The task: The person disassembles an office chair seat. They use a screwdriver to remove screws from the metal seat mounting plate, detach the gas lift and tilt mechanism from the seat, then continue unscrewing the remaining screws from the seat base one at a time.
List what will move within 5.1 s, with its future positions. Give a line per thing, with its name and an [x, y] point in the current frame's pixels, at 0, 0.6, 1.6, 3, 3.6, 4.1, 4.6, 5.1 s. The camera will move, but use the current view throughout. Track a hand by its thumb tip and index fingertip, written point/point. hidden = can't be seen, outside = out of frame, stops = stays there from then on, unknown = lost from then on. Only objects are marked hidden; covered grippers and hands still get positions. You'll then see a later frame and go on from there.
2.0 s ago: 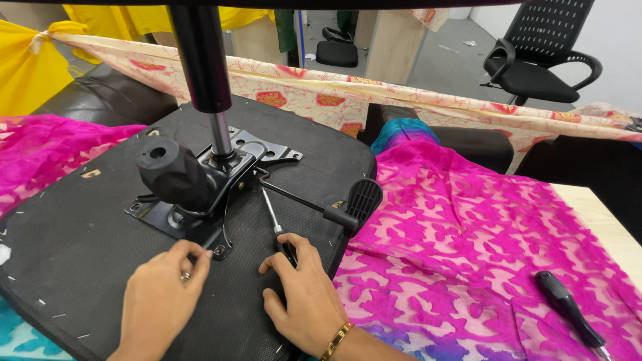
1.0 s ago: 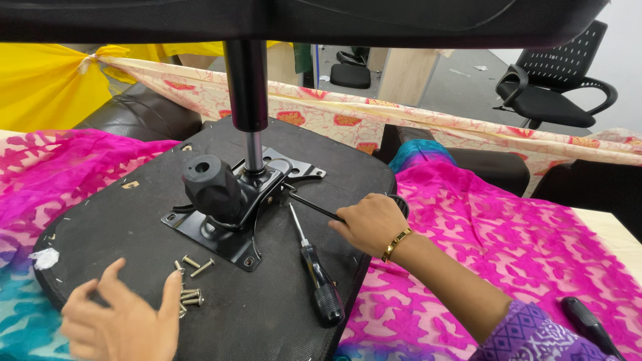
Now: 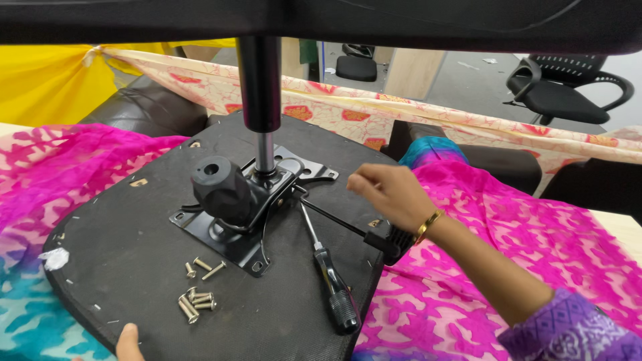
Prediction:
black office chair seat with tilt mechanism, gas lift and base: [246, 219] [245, 222] [232, 219] [240, 215] [240, 215] [240, 215] [249, 203] [242, 209]
left hand: [143, 314]/[94, 323] [122, 312]/outside [91, 267]/[66, 309] [294, 227]/[251, 176] [319, 187]/[278, 124] [299, 143]/[236, 91] [284, 87]/[234, 73] [278, 103]/[230, 68]
right hand: [357, 182]/[358, 186] [364, 182]/[378, 161] [374, 198]/[405, 191] [360, 197]/[358, 178] [371, 207]/[389, 145] [379, 212]/[378, 177] [371, 235]/[360, 240] [371, 241]/[360, 253]

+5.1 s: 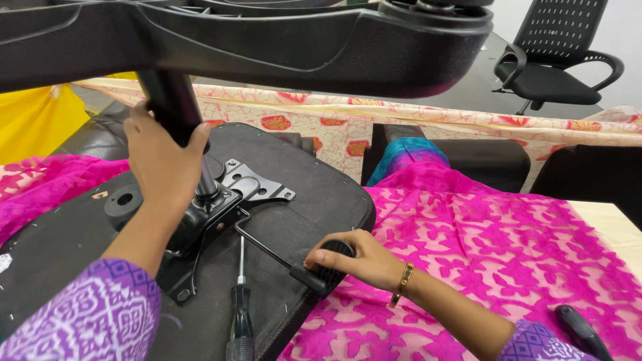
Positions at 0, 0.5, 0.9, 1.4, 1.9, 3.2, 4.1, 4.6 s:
black office chair seat with tilt mechanism, gas lift and base: [193, 233] [201, 243] [201, 243] [215, 246] [217, 247] [245, 251] [219, 257] [224, 252]
left hand: [211, 124]/[152, 95] [50, 323]/[21, 323] [58, 337]/outside [72, 313]/outside [56, 302]/outside [134, 219]/[102, 238] [164, 262]/[123, 226] [197, 255]/[151, 214]
right hand: [318, 254]/[314, 266] [326, 205]/[321, 206] [315, 196]/[323, 178] [313, 178]/[335, 156] [305, 169]/[341, 177] [374, 234]/[408, 259] [363, 237]/[405, 250] [372, 240]/[398, 256]

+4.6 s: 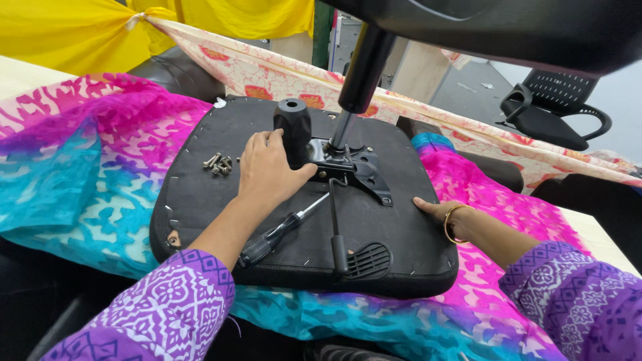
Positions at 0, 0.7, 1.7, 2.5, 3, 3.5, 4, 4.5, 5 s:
black office chair seat with tilt mechanism, gas lift and base: [309, 180] [316, 177] [321, 181] [303, 188] [324, 186] stops
black-handled screwdriver: [281, 231] [281, 231] [281, 231] [281, 231] [282, 204] [353, 206] [399, 210] [434, 161] [412, 130]
left hand: [311, 169]/[276, 131] [373, 121]/[336, 79] [355, 103]/[332, 86] [272, 215]/[257, 205] [293, 204]/[272, 206] [357, 158]/[351, 176] [381, 166]/[384, 176] [396, 176]/[382, 187] [374, 173]/[373, 163]
right hand: [414, 201]/[427, 221] [414, 201]/[418, 221] [415, 212]/[417, 221] [408, 222]/[430, 193] [393, 224]/[397, 201] [393, 234]/[395, 201] [407, 264]/[408, 203] [456, 145]/[458, 137] [436, 106]/[451, 89]

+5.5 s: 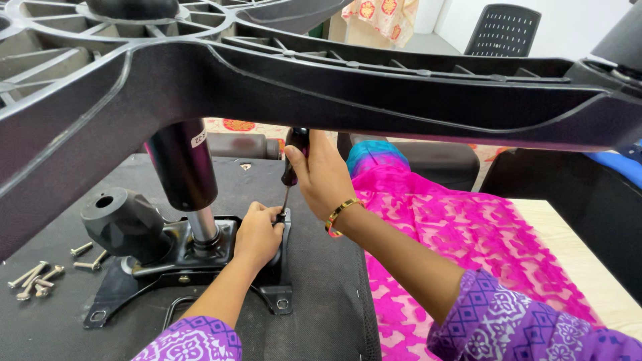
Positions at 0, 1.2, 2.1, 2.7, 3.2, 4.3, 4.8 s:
right hand: [288, 146]/[300, 128] [287, 138]/[288, 119] [274, 143]/[275, 139] [287, 129]/[289, 128] [289, 133]/[296, 134] [309, 129]/[305, 124] [291, 139]/[299, 121]

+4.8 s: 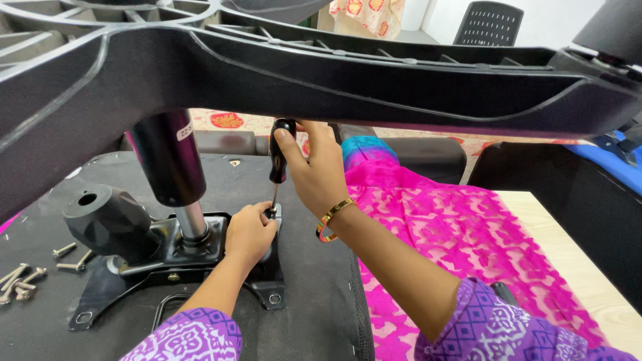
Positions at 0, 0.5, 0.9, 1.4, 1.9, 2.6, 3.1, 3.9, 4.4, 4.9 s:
left hand: [272, 222]/[271, 205] [272, 221]/[270, 204] [285, 233]/[272, 205] [277, 224]/[272, 204] [276, 232]/[265, 205] [281, 222]/[278, 214] [281, 222]/[274, 206] [275, 226]/[267, 196] stops
right hand: [280, 133]/[288, 115] [275, 135]/[278, 117] [270, 138]/[271, 129] [272, 139]/[286, 129] [261, 141]/[264, 122] [276, 152]/[278, 141] [270, 146]/[279, 143] [253, 137]/[253, 116] [267, 143]/[273, 124] [280, 138]/[280, 136]

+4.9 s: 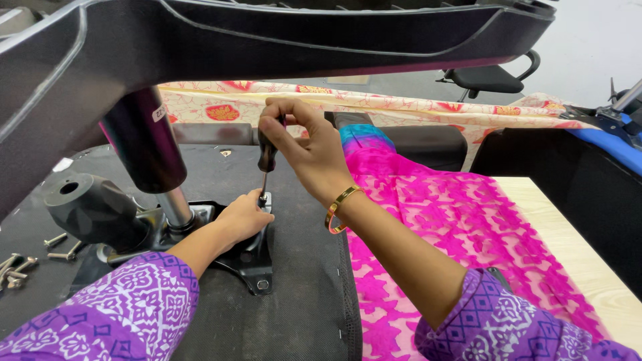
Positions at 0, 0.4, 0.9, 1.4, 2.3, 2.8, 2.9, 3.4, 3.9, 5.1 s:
right hand: [265, 124]/[265, 123] [266, 121]/[274, 109] [259, 126]/[258, 105] [275, 121]/[270, 109] [263, 131]/[253, 106] [272, 123]/[249, 114] [259, 125]/[250, 117] [269, 126]/[259, 101] [274, 115]/[262, 107] [257, 130]/[260, 123]

